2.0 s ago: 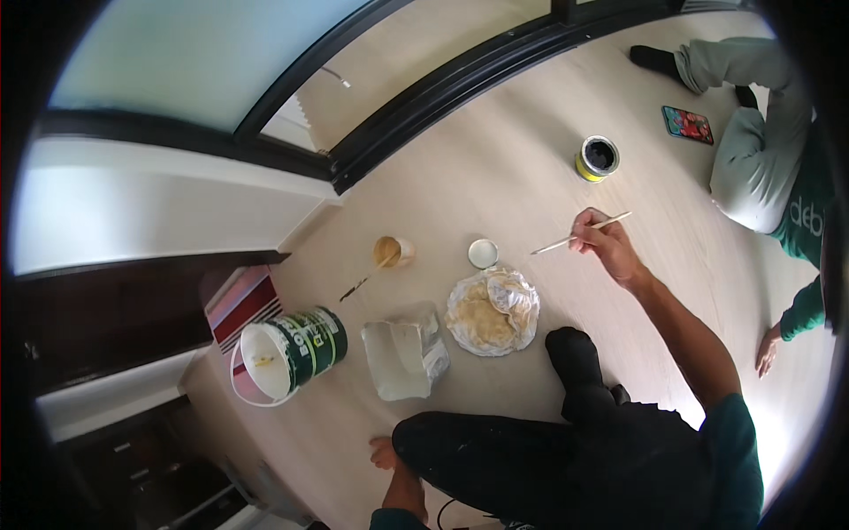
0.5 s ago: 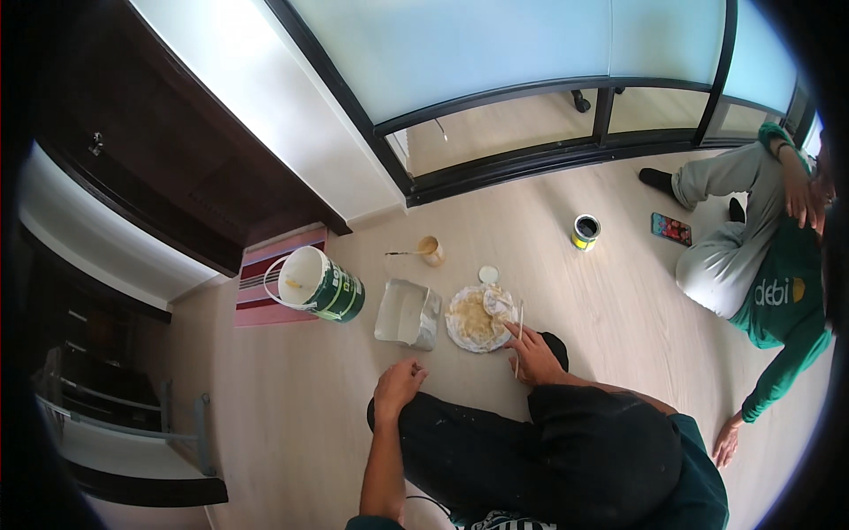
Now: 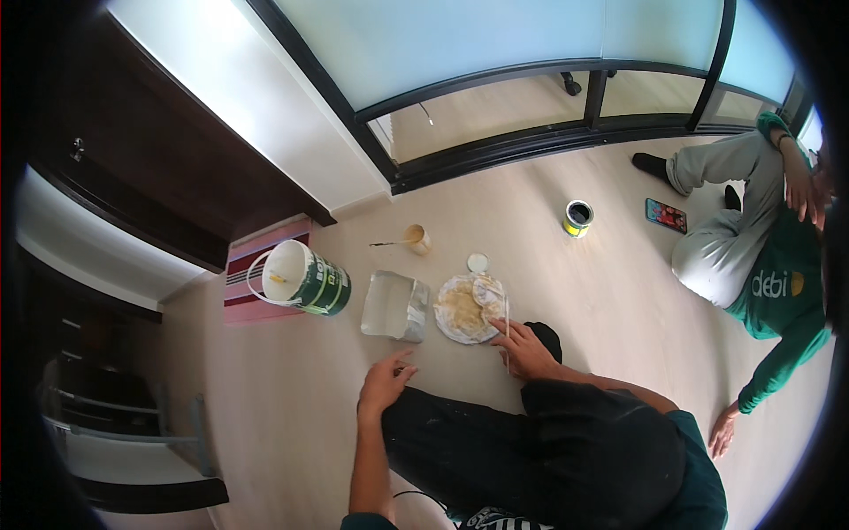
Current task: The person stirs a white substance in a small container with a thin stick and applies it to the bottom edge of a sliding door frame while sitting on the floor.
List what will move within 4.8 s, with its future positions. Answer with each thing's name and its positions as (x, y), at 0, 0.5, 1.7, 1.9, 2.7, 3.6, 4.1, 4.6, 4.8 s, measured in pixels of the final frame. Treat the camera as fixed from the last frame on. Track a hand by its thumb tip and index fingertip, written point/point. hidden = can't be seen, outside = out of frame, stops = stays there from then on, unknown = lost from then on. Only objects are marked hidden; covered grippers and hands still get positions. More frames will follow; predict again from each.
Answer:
thin wooden paintbrush: (507, 334) (538, 270) (498, 216) (509, 221) (448, 201) (485, 221) (494, 262) (516, 255) (509, 248)
paint-coated rectangular container: (395, 306) (395, 306) (395, 306) (395, 306) (395, 306) (408, 307) (449, 292) (457, 297) (456, 294)
left hand: (409, 366)/(408, 354) (309, 381)/(305, 383) (491, 296)/(467, 287) (495, 298)/(476, 294) (494, 289)/(472, 278) (430, 329)/(370, 317) (494, 328)/(418, 285) (503, 330)/(429, 277) (503, 327)/(431, 269)
right hand: (505, 354)/(494, 344) (532, 270)/(525, 269) (496, 215)/(498, 214) (509, 217)/(510, 218) (448, 198)/(451, 198) (494, 214)/(493, 215) (496, 272)/(487, 263) (517, 266)/(506, 257) (528, 254)/(513, 246)

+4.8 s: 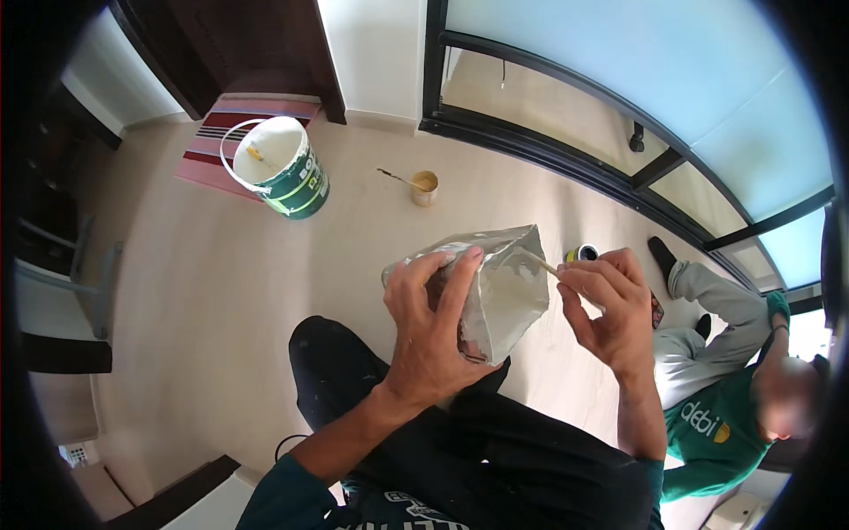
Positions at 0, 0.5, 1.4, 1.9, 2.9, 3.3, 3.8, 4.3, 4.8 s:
thin wooden paintbrush: (557, 273) (561, 278) (560, 271) (542, 298) (560, 284) (554, 296) (540, 303) (571, 294) (567, 303)
left hand: (501, 345)/(476, 253) (506, 340)/(488, 251) (498, 343)/(484, 250) (506, 346)/(490, 260) (501, 347)/(489, 256) (505, 345)/(490, 256) (503, 348)/(502, 265) stops
right hand: (568, 289)/(566, 277) (568, 295)/(564, 282) (567, 292)/(563, 280) (538, 306)/(532, 295) (565, 314)/(558, 302) (567, 312)/(562, 298) (546, 309)/(539, 296) (577, 319)/(572, 305) (582, 317)/(578, 308)

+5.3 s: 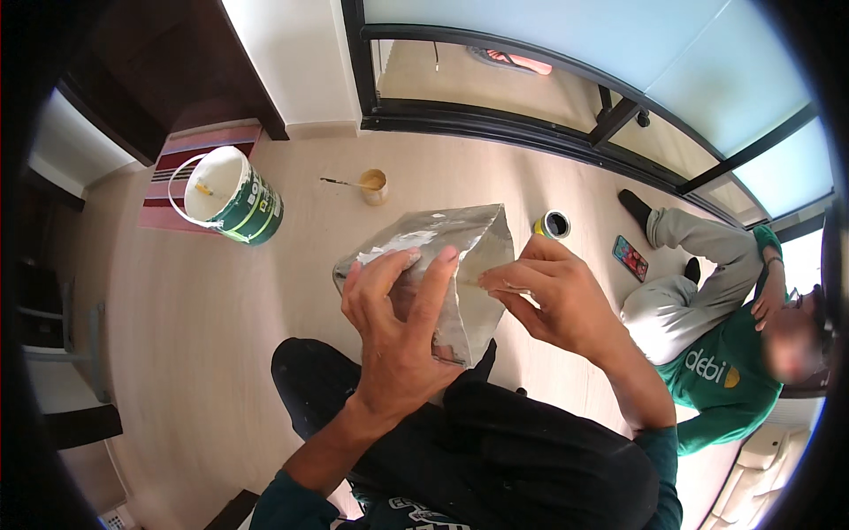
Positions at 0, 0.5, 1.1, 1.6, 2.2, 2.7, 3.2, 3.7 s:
thin wooden paintbrush: (504, 288) (527, 279) (524, 279) (542, 272) (570, 237) (582, 228) stops
right hand: (516, 291)/(503, 281) (538, 294)/(529, 281) (544, 286)/(534, 277) (555, 289)/(546, 279) (586, 238)/(591, 226) (606, 222)/(607, 213) (605, 216)/(606, 212) (604, 226)/(610, 215)

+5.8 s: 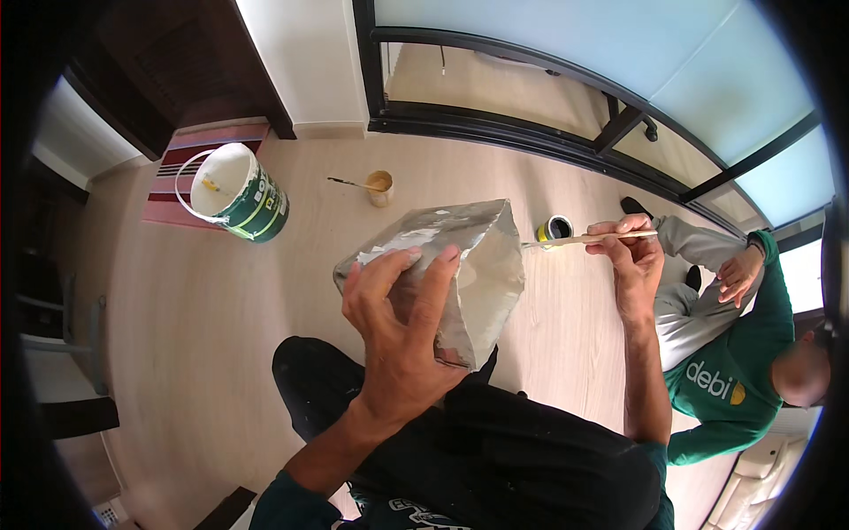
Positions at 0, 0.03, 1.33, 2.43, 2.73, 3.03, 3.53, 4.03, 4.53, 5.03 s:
thin wooden paintbrush: (588, 238) (589, 239) (566, 283) (562, 280) (572, 271) (566, 284) (554, 287) (523, 280) (562, 277) (560, 277)
left hand: (474, 333)/(446, 253) (475, 333)/(445, 253) (482, 332)/(462, 256) (485, 331)/(458, 255) (480, 332)/(457, 257) (472, 336)/(457, 259) (475, 337)/(457, 260) (479, 336)/(465, 263) (478, 334)/(461, 260) (479, 334)/(460, 257)
right hand: (609, 237)/(618, 226) (611, 236)/(620, 226) (572, 288)/(575, 282) (569, 286)/(569, 279) (570, 283)/(573, 276) (566, 292)/(565, 286) (548, 291)/(550, 277) (528, 287)/(527, 274) (562, 286)/(562, 279) (570, 280)/(572, 274)

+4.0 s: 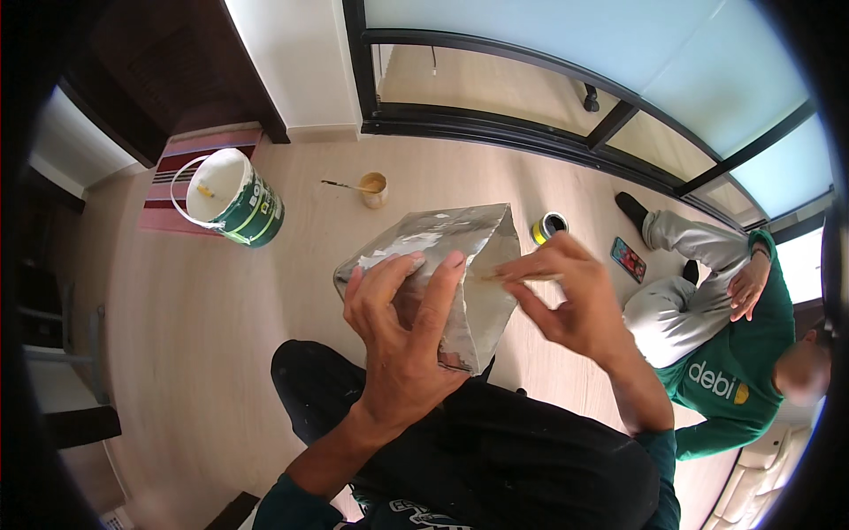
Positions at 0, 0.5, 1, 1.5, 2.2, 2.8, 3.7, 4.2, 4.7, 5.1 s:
thin wooden paintbrush: (517, 277) (557, 272) (555, 273) (589, 247) (586, 230) (587, 225) (581, 227) (574, 227) (570, 228) (584, 241)
left hand: (475, 334)/(459, 260) (474, 332)/(454, 258) (475, 332)/(453, 255) (476, 331)/(445, 253) (477, 336)/(445, 253) (476, 336)/(441, 255) (471, 339)/(432, 254) (473, 339)/(438, 255) (478, 342)/(442, 259) (474, 339)/(444, 260)
right hand: (523, 284)/(522, 271) (557, 281)/(556, 274) (564, 276)/(566, 269) (605, 246)/(617, 233) (595, 226)/(607, 213) (596, 225)/(607, 209) (594, 228)/(606, 210) (587, 223)/(591, 208) (585, 218)/(589, 210) (576, 247)/(577, 238)

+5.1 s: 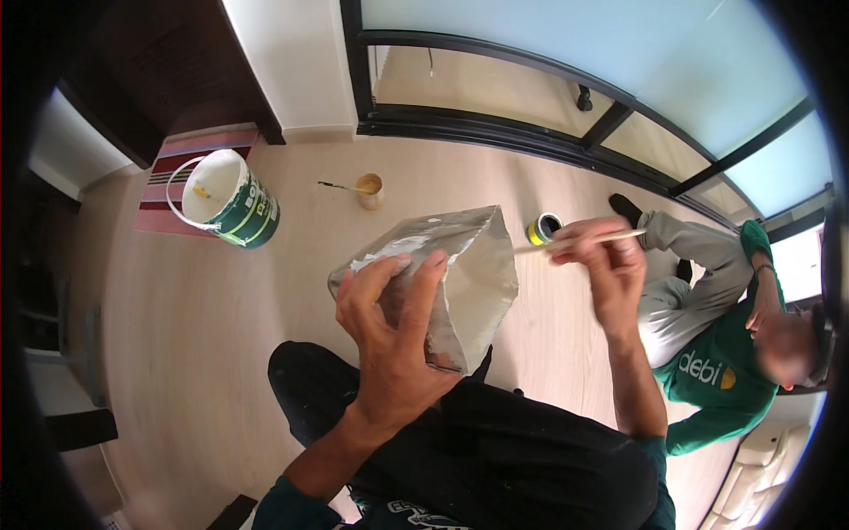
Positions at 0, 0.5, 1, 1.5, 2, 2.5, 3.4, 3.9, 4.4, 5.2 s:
thin wooden paintbrush: (577, 242) (543, 262) (574, 230) (575, 229) (573, 233) (571, 230) (572, 230) (570, 232) (587, 244) (576, 234)
right hand: (569, 248)/(570, 239) (526, 277)/(529, 263) (593, 227)/(593, 214) (598, 222)/(602, 209) (592, 231)/(602, 215) (592, 225)/(597, 211) (597, 213)/(598, 208) (597, 219)/(599, 212) (594, 245)/(604, 234) (596, 229)/(603, 217)

